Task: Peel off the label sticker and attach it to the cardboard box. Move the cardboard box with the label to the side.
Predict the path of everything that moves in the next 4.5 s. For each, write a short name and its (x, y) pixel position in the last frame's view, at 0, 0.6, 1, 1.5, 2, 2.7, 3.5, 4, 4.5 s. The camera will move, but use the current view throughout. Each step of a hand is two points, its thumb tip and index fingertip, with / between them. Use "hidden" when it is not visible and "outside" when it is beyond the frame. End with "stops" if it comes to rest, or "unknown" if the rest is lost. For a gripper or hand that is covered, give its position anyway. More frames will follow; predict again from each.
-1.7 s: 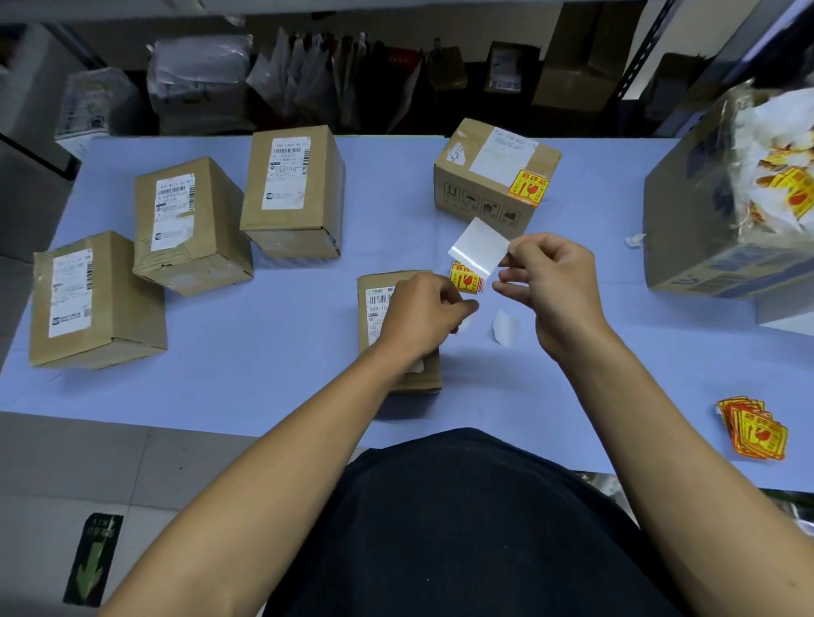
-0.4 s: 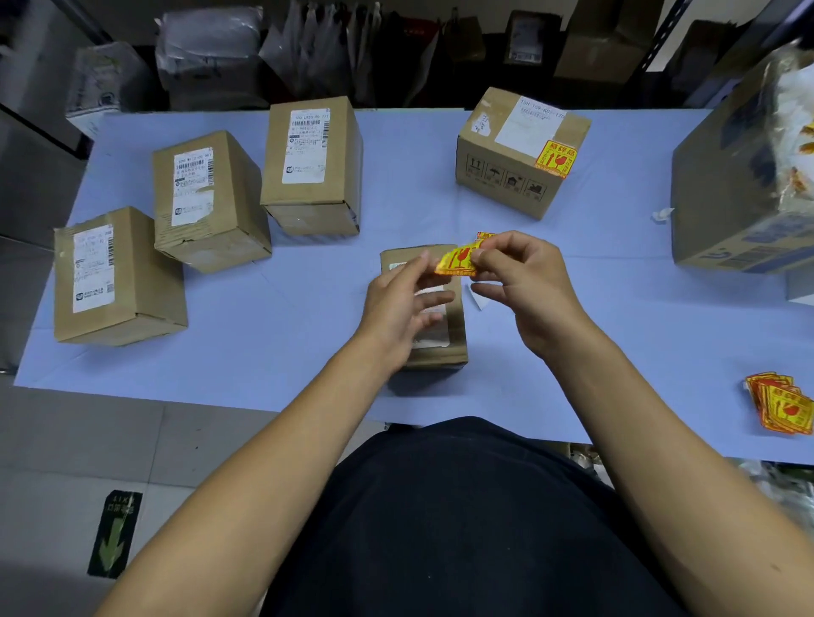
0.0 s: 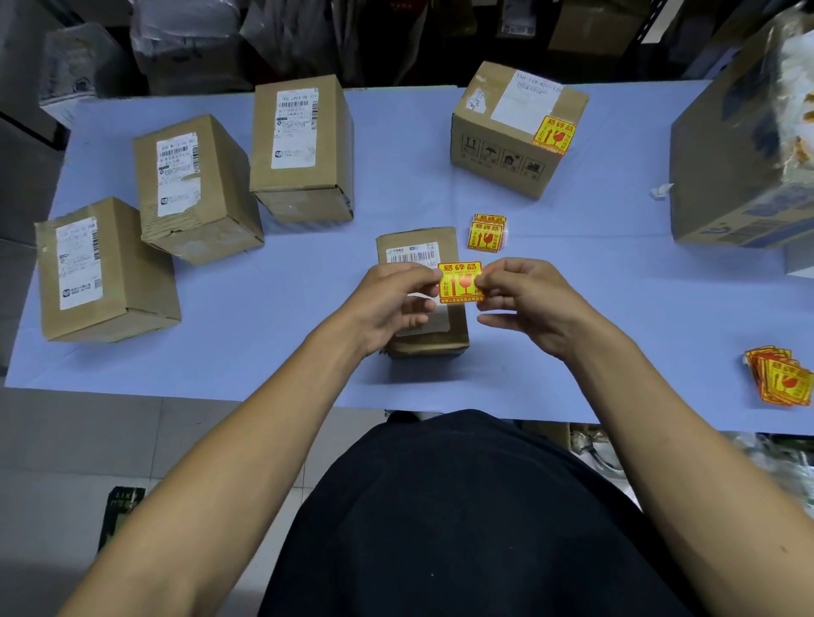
small narrow cardboard box: (422, 293) (422, 293) (422, 293) (420, 288) (421, 288) (403, 224) (408, 165) (396, 154) (403, 158)
yellow and red fragile sticker: (460, 282) (453, 328) (450, 328) (450, 329) (450, 328) (425, 263) (416, 188) stops
left hand: (441, 275)/(441, 279) (432, 326)/(434, 334) (434, 325)/(431, 332) (412, 312)/(395, 292) (412, 305)/(369, 262) (391, 214)/(384, 202) (391, 145)/(383, 139) (299, 108)/(289, 67) (287, 153)/(272, 118)
right hand: (472, 280)/(476, 280) (463, 331)/(481, 317) (461, 328)/(482, 327) (458, 310)/(476, 304) (436, 329)/(451, 311) (419, 210)/(414, 213) (416, 140)/(416, 152) (348, 113)/(365, 91) (298, 149)/(316, 112)

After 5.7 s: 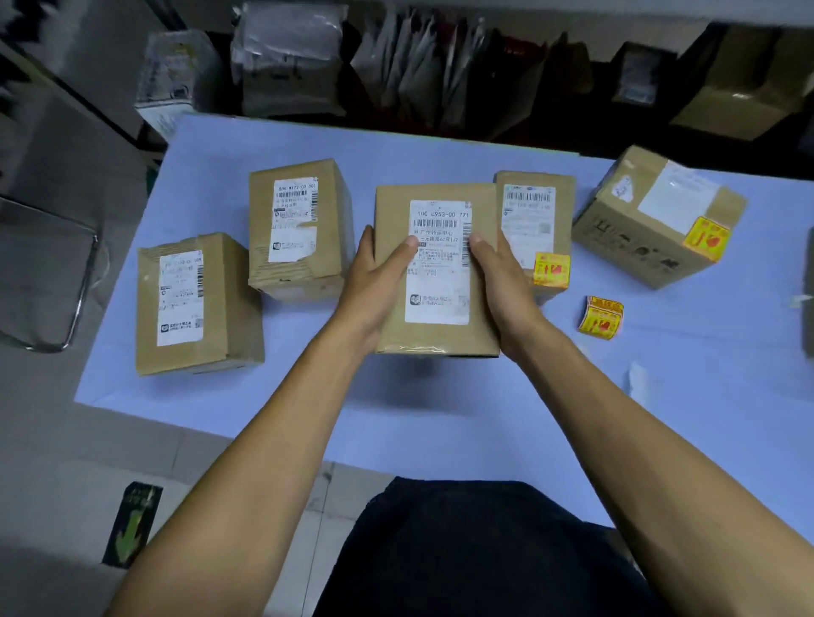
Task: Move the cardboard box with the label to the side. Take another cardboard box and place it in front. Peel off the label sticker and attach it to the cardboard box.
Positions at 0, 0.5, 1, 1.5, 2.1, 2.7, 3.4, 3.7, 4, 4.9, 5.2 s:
large cardboard box with shipping label: (438, 270) (503, 393) (515, 372) (521, 376) stops
yellow and red fragile sticker: hidden hidden (621, 335) (601, 318) (599, 317) (602, 310) (597, 322) (609, 332) (606, 375) (540, 380) (531, 395)
left hand: (416, 240)/(407, 228) (492, 378)/(485, 363) (510, 350)/(467, 313) (565, 377)/(553, 322) (563, 377)/(552, 322) (563, 377)/(551, 322) (563, 379)/(552, 324) (563, 375)/(554, 324) (579, 362)/(580, 363) (534, 367)/(535, 365) (530, 378)/(533, 373)
right hand: (471, 239)/(466, 221) (540, 377)/(543, 348) (599, 351)/(578, 354) (581, 333)/(597, 320) (582, 319)/(606, 320) (606, 324)/(611, 321) (590, 338)/(596, 336) (613, 334)/(608, 333) (617, 363)/(614, 366) (533, 396)/(541, 410) (553, 393)/(560, 401)

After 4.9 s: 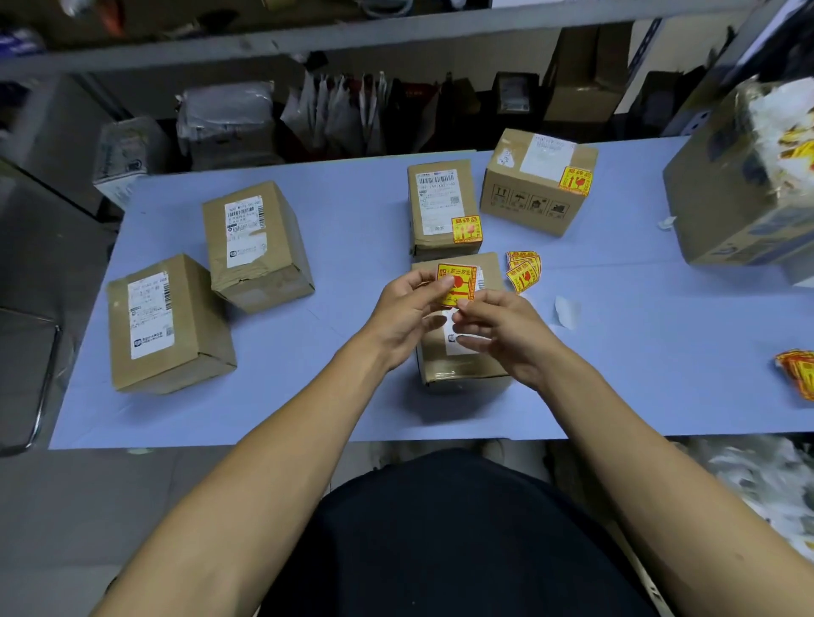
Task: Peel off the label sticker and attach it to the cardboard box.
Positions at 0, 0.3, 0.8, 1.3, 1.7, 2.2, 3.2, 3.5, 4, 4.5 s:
yellow and red fragile sticker: (455, 285) (448, 294) (441, 298) (446, 293) (475, 281) (488, 279) (476, 293) (481, 295) (494, 256) (493, 322)
left hand: (451, 281)/(452, 279) (448, 287)/(450, 282) (457, 287)/(459, 286) (460, 281)/(458, 268) (475, 281)/(482, 283) (465, 280)/(474, 285) (451, 290)/(454, 295) (466, 304)/(473, 304) (458, 287)/(474, 307) (476, 324)/(476, 325)
right hand: (455, 303)/(462, 309) (465, 290)/(470, 291) (465, 290)/(461, 296) (469, 284)/(464, 292) (485, 279)/(480, 285) (545, 293)/(538, 302) (543, 320)/(564, 330) (497, 301)/(488, 278) (498, 271)/(507, 268) (501, 322)/(504, 312)

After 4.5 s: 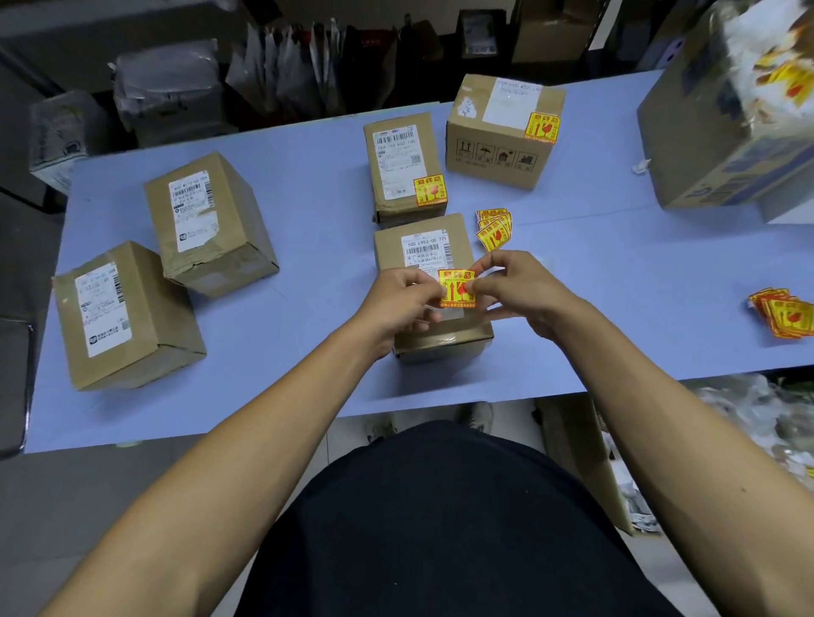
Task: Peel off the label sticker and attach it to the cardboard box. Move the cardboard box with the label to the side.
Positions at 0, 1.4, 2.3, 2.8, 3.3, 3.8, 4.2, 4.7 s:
large cardboard box with shipping label: (431, 288) (431, 288) (430, 284) (430, 287) (324, 277) (303, 183) (308, 172) (299, 169)
yellow and red fragile sticker: (457, 288) (472, 322) (469, 325) (467, 330) (364, 312) (337, 215) (336, 204) (327, 194)
left hand: (440, 291)/(440, 292) (448, 320)/(442, 333) (429, 322)/(417, 281) (404, 282)/(397, 276) (291, 273)/(289, 268) (271, 176)/(261, 186) (275, 160)/(278, 169) (264, 155)/(244, 131)
right hand: (467, 287)/(469, 276) (480, 306)/(499, 306) (454, 329)/(468, 300) (454, 282)/(451, 279) (345, 264)/(349, 262) (319, 161)/(325, 173) (325, 152)/(335, 166) (312, 152)/(329, 155)

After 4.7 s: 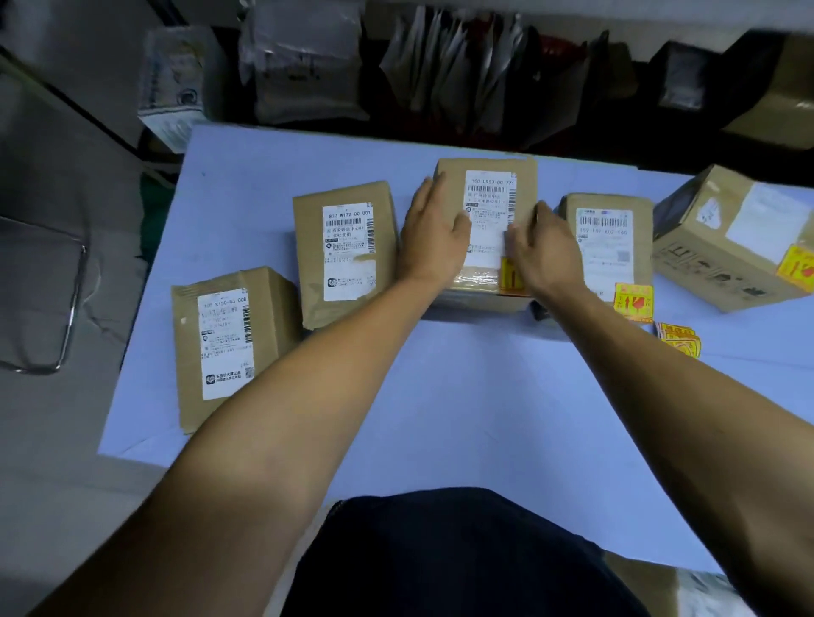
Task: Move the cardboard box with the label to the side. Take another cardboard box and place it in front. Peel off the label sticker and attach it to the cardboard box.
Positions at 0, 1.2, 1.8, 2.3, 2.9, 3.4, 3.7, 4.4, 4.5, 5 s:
cardboard box with torn edge: (346, 254) (363, 279) (356, 280) (501, 383) (603, 417) stops
yellow and red fragile sticker: (680, 343) (680, 343) (680, 343) (680, 343) (680, 343) (671, 358) (655, 350) (647, 364) (655, 367) (686, 378)
left hand: (458, 215)/(438, 176) (329, 277)/(315, 266) (321, 275)/(319, 267) (479, 398)/(472, 367) (618, 438)/(586, 402) (659, 436)/(645, 370) (654, 433)/(638, 371) (653, 433)/(641, 370) (654, 435)/(643, 373) (705, 404)/(690, 396)
right hand: (514, 225)/(524, 226) (369, 281)/(404, 248) (371, 281)/(368, 261) (545, 410)/(535, 369) (658, 433)/(640, 404) (697, 393)/(694, 380) (660, 374)/(688, 366) (679, 385)/(683, 384) (687, 387)/(684, 386) (727, 405)/(717, 406)

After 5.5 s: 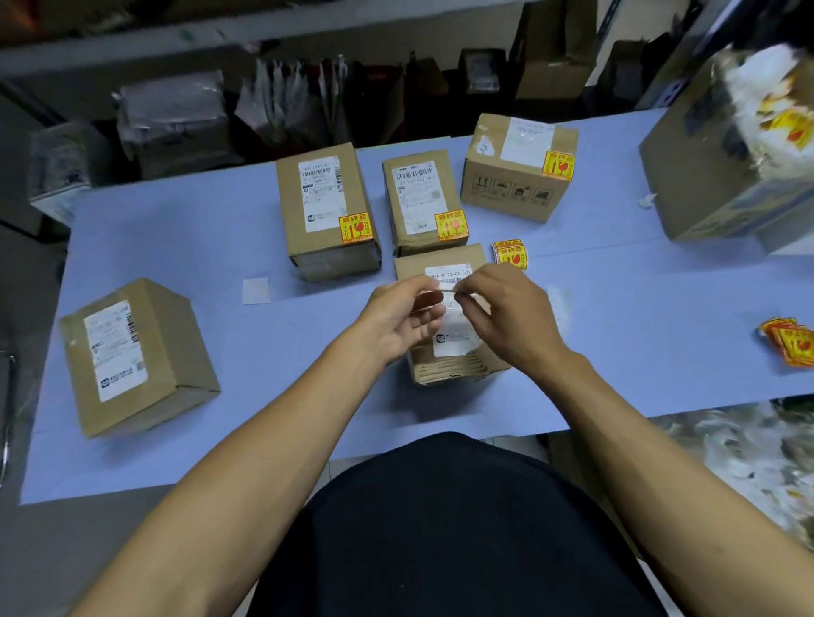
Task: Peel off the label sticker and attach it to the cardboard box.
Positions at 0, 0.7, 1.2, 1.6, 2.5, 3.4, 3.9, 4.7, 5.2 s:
yellow and red fragile sticker: (448, 291) (438, 299) (422, 300) (419, 303) (412, 303) (455, 277) (476, 282) (456, 297) (465, 303)
left hand: (436, 282)/(437, 288) (448, 291)/(449, 288) (443, 292)/(439, 290) (438, 295)/(438, 293) (435, 299)/(436, 295) (452, 281)/(456, 281) (476, 284)/(486, 289) (440, 297)/(450, 297) (444, 300)/(455, 302)
right hand: (461, 294)/(459, 293) (452, 292)/(456, 291) (448, 296)/(445, 304) (447, 302)/(442, 308) (439, 309)/(435, 316) (459, 280)/(456, 288) (493, 282)/(488, 291) (550, 332)/(557, 330) (554, 330)/(572, 338)

